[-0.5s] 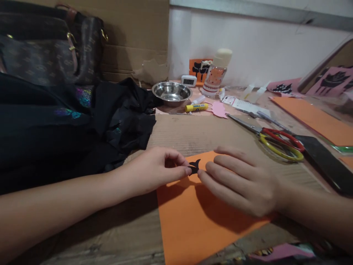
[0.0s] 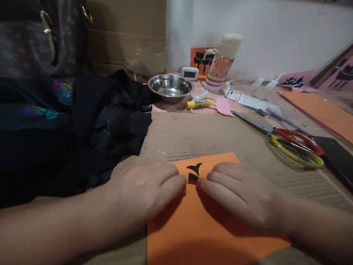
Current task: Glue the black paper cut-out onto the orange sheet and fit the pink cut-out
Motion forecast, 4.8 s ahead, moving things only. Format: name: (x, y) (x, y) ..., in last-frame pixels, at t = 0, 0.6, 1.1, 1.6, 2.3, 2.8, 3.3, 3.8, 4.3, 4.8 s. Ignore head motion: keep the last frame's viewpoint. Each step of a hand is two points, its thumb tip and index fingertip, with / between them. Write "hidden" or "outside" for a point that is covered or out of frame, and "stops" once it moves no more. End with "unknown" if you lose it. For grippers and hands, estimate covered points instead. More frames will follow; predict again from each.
small black paper cut-out: (193, 179) (191, 173) stops
left hand: (177, 186)/(179, 190) (174, 195)/(184, 189) (177, 191)/(185, 186) (176, 190)/(184, 185) (176, 196)/(189, 185) (176, 195)/(190, 184) (178, 199)/(190, 180) (177, 193)/(190, 182) (177, 197)/(187, 186) (177, 192)/(187, 183)
right hand: (215, 192)/(203, 191) (208, 185)/(196, 188) (210, 185)/(195, 185) (209, 183)/(197, 187) (214, 179)/(209, 197) (215, 184)/(212, 200) (215, 185)/(198, 186) (213, 189)/(199, 191) (215, 202)/(196, 191) (213, 203)/(196, 193)

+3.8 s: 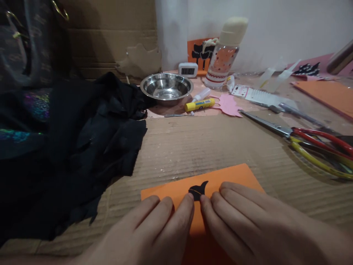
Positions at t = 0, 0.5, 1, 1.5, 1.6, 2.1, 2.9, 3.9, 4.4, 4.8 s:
left hand: (178, 227)/(195, 206) (179, 229)/(192, 210) (179, 226)/(191, 207) (180, 226)/(191, 209) (179, 223)/(192, 207) (178, 230)/(194, 210) (185, 221)/(194, 206) (188, 227)/(195, 203) (194, 230)/(192, 210) (188, 224)/(187, 207)
right hand: (225, 222)/(206, 218) (228, 232)/(203, 217) (225, 236)/(203, 218) (239, 236)/(207, 219) (246, 235)/(212, 218) (257, 242)/(220, 232) (228, 230)/(218, 237) (229, 227)/(211, 225) (231, 231)/(216, 226) (230, 229)/(208, 191)

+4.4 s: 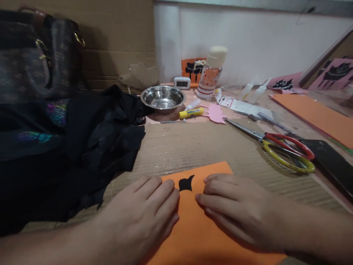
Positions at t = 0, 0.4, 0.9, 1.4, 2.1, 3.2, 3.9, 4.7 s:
pink paper cut-out with three stems: (216, 113) (216, 113) (216, 113) (214, 109) (193, 201) (198, 203) stops
left hand: (180, 209)/(180, 198) (177, 208)/(177, 197) (169, 201)/(172, 173) (175, 200)/(173, 169) (156, 191)/(171, 177) (188, 259)/(201, 227) (185, 258)/(204, 231) (191, 261)/(203, 229)
right hand: (209, 210)/(199, 210) (210, 211)/(194, 183) (226, 168)/(217, 147) (213, 119)/(215, 113) (229, 204)/(212, 202) (223, 195)/(209, 190) stops

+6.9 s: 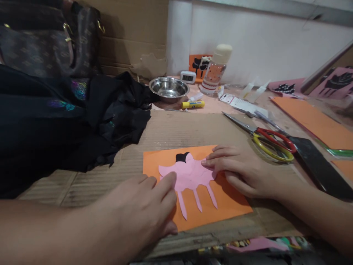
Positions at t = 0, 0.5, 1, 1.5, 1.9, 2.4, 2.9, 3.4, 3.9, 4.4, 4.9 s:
left hand: (175, 222)/(166, 204) (170, 223)/(174, 190) (170, 224)/(176, 185) (175, 225)/(174, 190) (177, 225)/(173, 192) (179, 224)/(177, 187) (176, 225)/(183, 181) (176, 217)/(184, 180) (173, 213)/(184, 182) (175, 216)/(184, 182) (176, 222)/(181, 184)
right hand: (224, 170)/(209, 173) (223, 173)/(211, 177) (220, 173)/(209, 176) (221, 174)/(210, 178) (221, 173)/(211, 178) (215, 179)/(203, 180) (215, 196)/(200, 190) (210, 213)/(190, 184) (214, 210)/(211, 189) (212, 187)/(208, 165) (210, 161)/(208, 163)

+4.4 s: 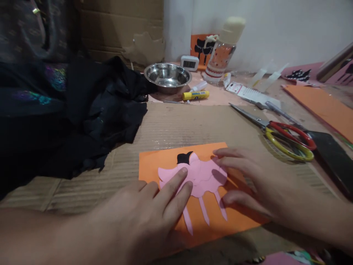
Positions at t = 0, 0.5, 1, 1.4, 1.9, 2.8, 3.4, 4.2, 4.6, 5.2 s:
left hand: (178, 227)/(187, 186) (179, 232)/(184, 187) (183, 232)/(182, 187) (182, 230)/(180, 190) (179, 232)/(176, 188) (182, 232)/(180, 187) (181, 224)/(179, 184) (183, 214)/(183, 186) (182, 212)/(184, 184) (183, 211)/(181, 186)
right hand: (221, 194)/(215, 168) (218, 164)/(215, 165) (216, 159)/(213, 164) (216, 159)/(212, 162) (216, 161)/(212, 164) stops

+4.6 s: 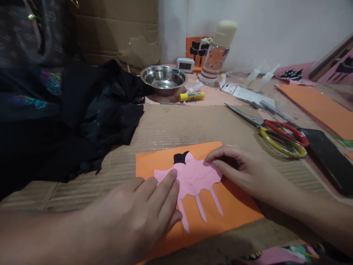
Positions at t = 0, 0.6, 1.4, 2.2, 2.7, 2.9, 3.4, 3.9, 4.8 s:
left hand: (179, 212)/(181, 184) (180, 211)/(179, 186) (176, 208)/(174, 193) (177, 207)/(178, 189) (172, 204)/(174, 194) (173, 205)/(178, 191) (177, 208)/(175, 193) unknown

